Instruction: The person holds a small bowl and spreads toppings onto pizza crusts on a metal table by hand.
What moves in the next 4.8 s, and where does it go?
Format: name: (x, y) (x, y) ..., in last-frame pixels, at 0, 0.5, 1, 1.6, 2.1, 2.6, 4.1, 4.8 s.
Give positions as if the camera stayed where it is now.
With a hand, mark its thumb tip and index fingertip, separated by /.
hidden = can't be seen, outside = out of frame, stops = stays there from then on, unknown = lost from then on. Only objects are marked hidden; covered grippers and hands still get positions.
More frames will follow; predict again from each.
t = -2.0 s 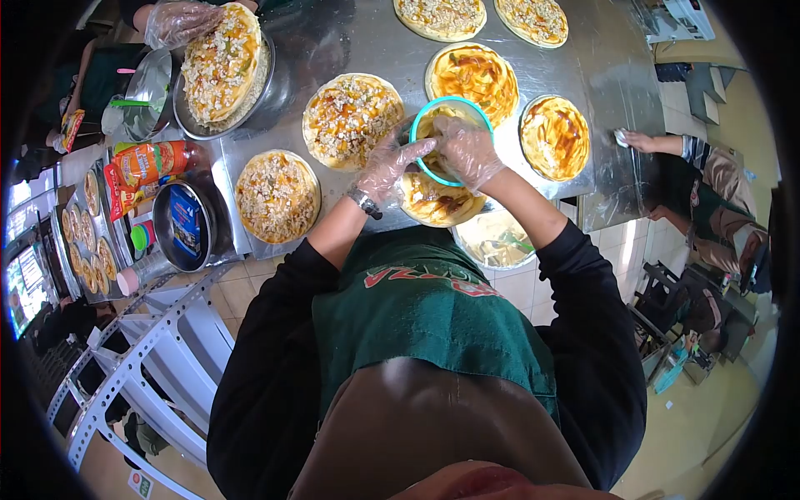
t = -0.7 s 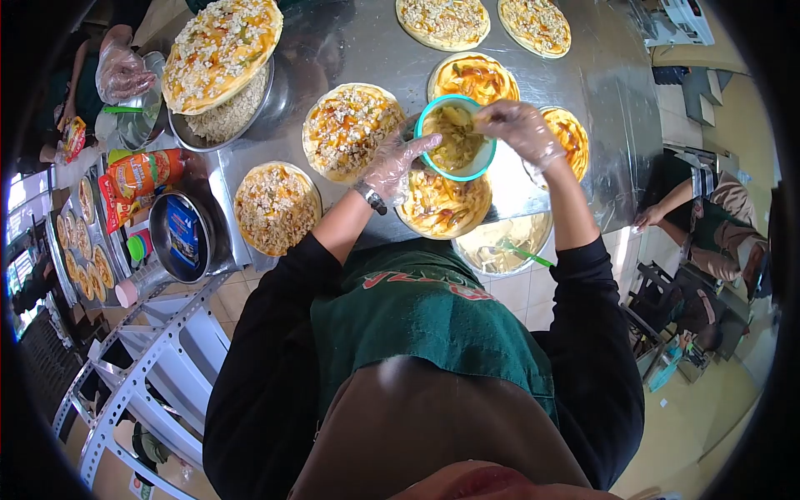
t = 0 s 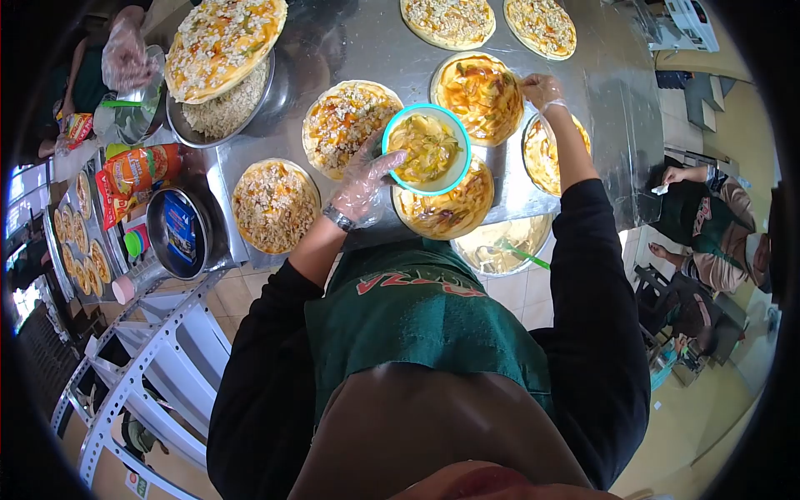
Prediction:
small teal bowl of toppings: (426, 149) (447, 185) (464, 230) (471, 222) (450, 200) (415, 192) (521, 251) (560, 216)
left hand: (402, 153)/(399, 128) (429, 188)/(422, 162) (450, 234)/(442, 200) (452, 229)/(447, 199) (431, 205)/(425, 174) (389, 197)/(391, 172) (512, 260)/(499, 228) (555, 223)/(538, 197)
right hand: (521, 88)/(519, 84) (458, 184)/(454, 176) (454, 221)/(452, 213) (488, 221)/(487, 213) (508, 120)/(508, 115) (489, 124)/(490, 120) (523, 256)/(521, 253) (587, 157)/(585, 152)

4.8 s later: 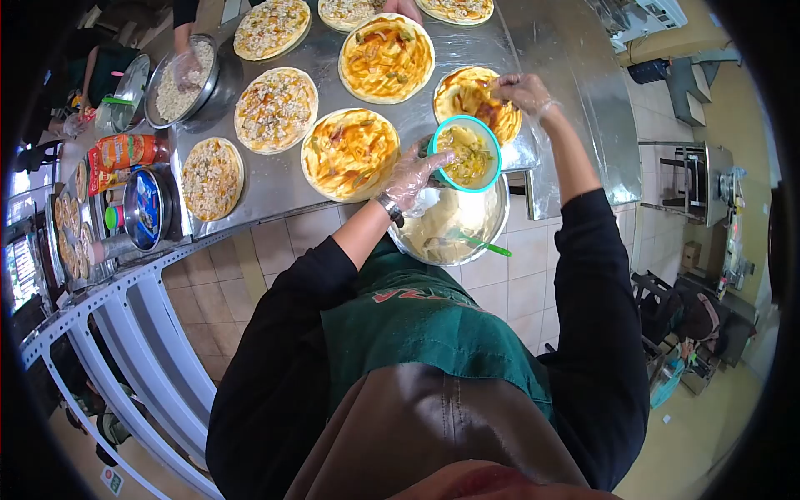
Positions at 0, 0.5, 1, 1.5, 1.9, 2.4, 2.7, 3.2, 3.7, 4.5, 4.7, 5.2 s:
small teal bowl of toppings: (465, 154) (454, 174) (449, 182) (447, 185) (440, 182) (441, 180) (440, 179) (443, 176) (446, 169) stops
left hand: (452, 155)/(441, 141) (442, 173)/(438, 154) (434, 184)/(429, 164) (432, 187)/(426, 167) (425, 186)/(418, 167) (423, 183)/(424, 162) (422, 182)/(423, 163) (429, 180)/(422, 158) (431, 172)/(423, 153) stops
right hand: (494, 92)/(493, 90) (492, 85)/(498, 79) (500, 107)/(496, 103) (482, 107)/(474, 100) (475, 99)/(473, 93) (434, 185)/(430, 176) (441, 181)/(439, 175) (446, 188)/(444, 185) (469, 157)/(465, 148) (449, 159)/(449, 153) (454, 151)/(449, 139) (456, 151)/(452, 146)

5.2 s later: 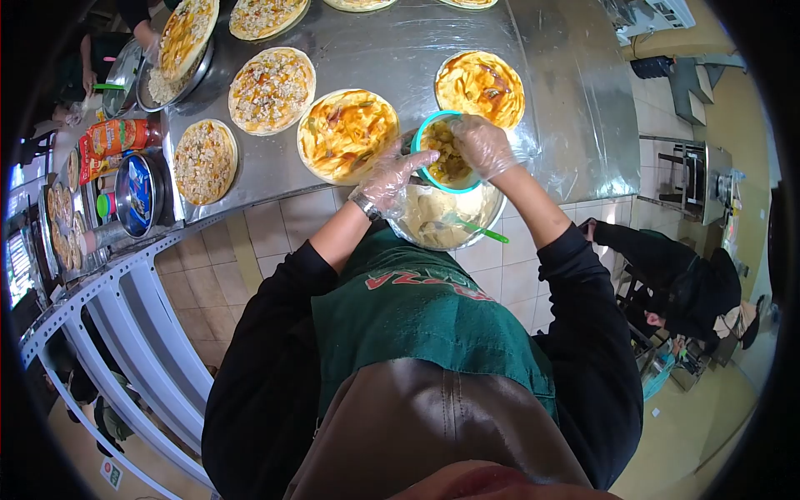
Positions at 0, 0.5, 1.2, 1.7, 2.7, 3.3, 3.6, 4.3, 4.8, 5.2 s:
small teal bowl of toppings: (449, 152) (447, 146) (442, 163) (442, 169) (456, 167) (460, 145) (453, 151) stops
left hand: (437, 156)/(428, 137) (434, 146)/(426, 130) (429, 164)/(423, 143) (425, 171)/(420, 152) (439, 167)/(435, 145) (446, 143)/(440, 126) (440, 151)/(434, 131) (436, 156)/(433, 135) stops
right hand: (458, 136)/(454, 131) (473, 94)/(470, 89) (478, 80)/(480, 76) (491, 109)/(488, 104) (444, 185)/(441, 177) (510, 105)/(511, 102) (516, 105)/(515, 99) (519, 78)/(516, 75) (511, 111)/(508, 102) (468, 171)/(462, 161)

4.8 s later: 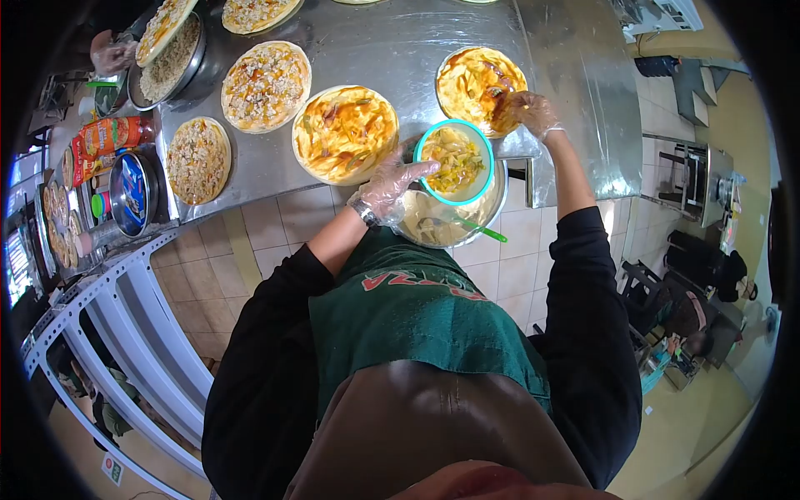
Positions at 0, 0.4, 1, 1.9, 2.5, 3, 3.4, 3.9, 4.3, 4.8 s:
small teal bowl of toppings: (454, 162) (455, 160) (452, 163) (447, 158) (446, 162) (441, 164) (442, 165) (435, 154) (436, 153) (452, 182)
left hand: (436, 165)/(431, 141) (439, 165)/(437, 139) (437, 168)/(435, 140) (433, 162)/(425, 138) (434, 169)/(426, 140) (428, 170)/(421, 143) (428, 171)/(421, 145) (416, 154)/(414, 140) (420, 154)/(415, 137) (439, 182)/(430, 158)
right hand: (514, 111)/(511, 101) (468, 175)/(462, 164) (457, 172)/(454, 163) (515, 112)/(511, 109) (468, 162)/(468, 163) (446, 187)/(448, 179) (419, 189)/(418, 179) (428, 189)/(426, 181) (457, 121)/(455, 117) (468, 95)/(466, 93)

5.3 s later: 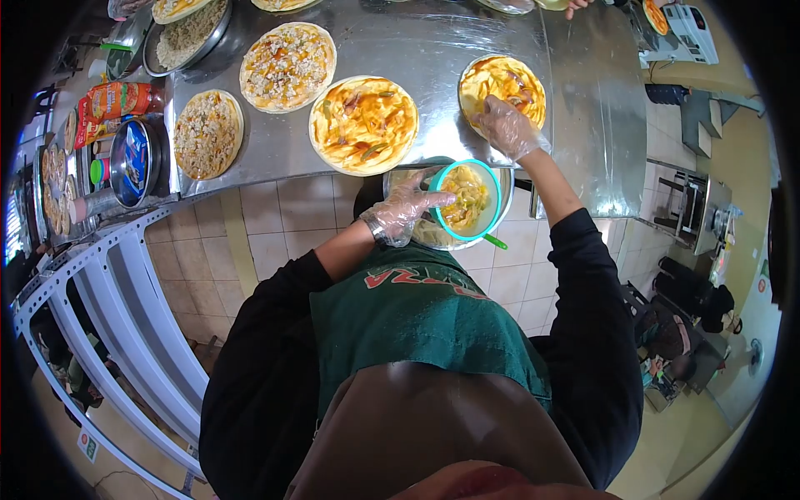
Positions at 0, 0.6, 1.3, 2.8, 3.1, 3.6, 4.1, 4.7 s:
small teal bowl of toppings: (465, 200) (464, 196) (468, 189) (470, 173) (471, 185) (474, 184) (484, 190) (480, 185)
left hand: (455, 198)/(444, 173) (450, 196)/(442, 170) (453, 188)/(449, 160) (454, 172)/(451, 148) (456, 183)/(450, 159) (458, 185)/(453, 158) (466, 192)/(462, 163) (465, 185)/(458, 160)
right hand: (486, 125)/(478, 121) (506, 118)/(504, 114) (456, 189)/(459, 182) (499, 66)/(496, 64) (505, 63)/(503, 57) (529, 98)/(526, 95) (461, 204)/(465, 195) (474, 200)/(474, 189)

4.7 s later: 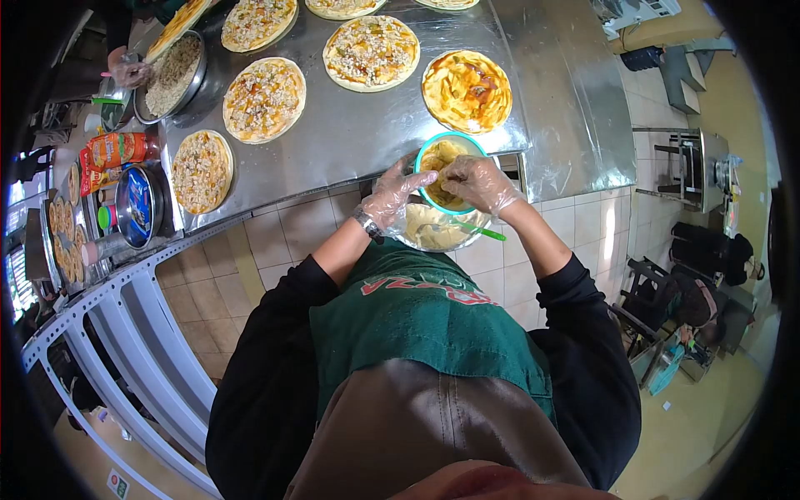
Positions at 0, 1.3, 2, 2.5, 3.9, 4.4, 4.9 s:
small teal bowl of toppings: (451, 172) (438, 163) (447, 168) (437, 173) (398, 185) (422, 195) (408, 49)
left hand: (434, 174)/(429, 154) (424, 167)/(415, 146) (431, 169)/(425, 150) (423, 174)/(413, 150) (375, 195)/(370, 177) (404, 209)/(395, 184) (381, 56)/(384, 50)
right hand: (448, 187)/(446, 177) (453, 169)/(453, 167) (463, 167)/(461, 162) (433, 164)/(430, 161) (508, 89)/(511, 89) (444, 218)/(435, 210) (515, 186)/(512, 172)

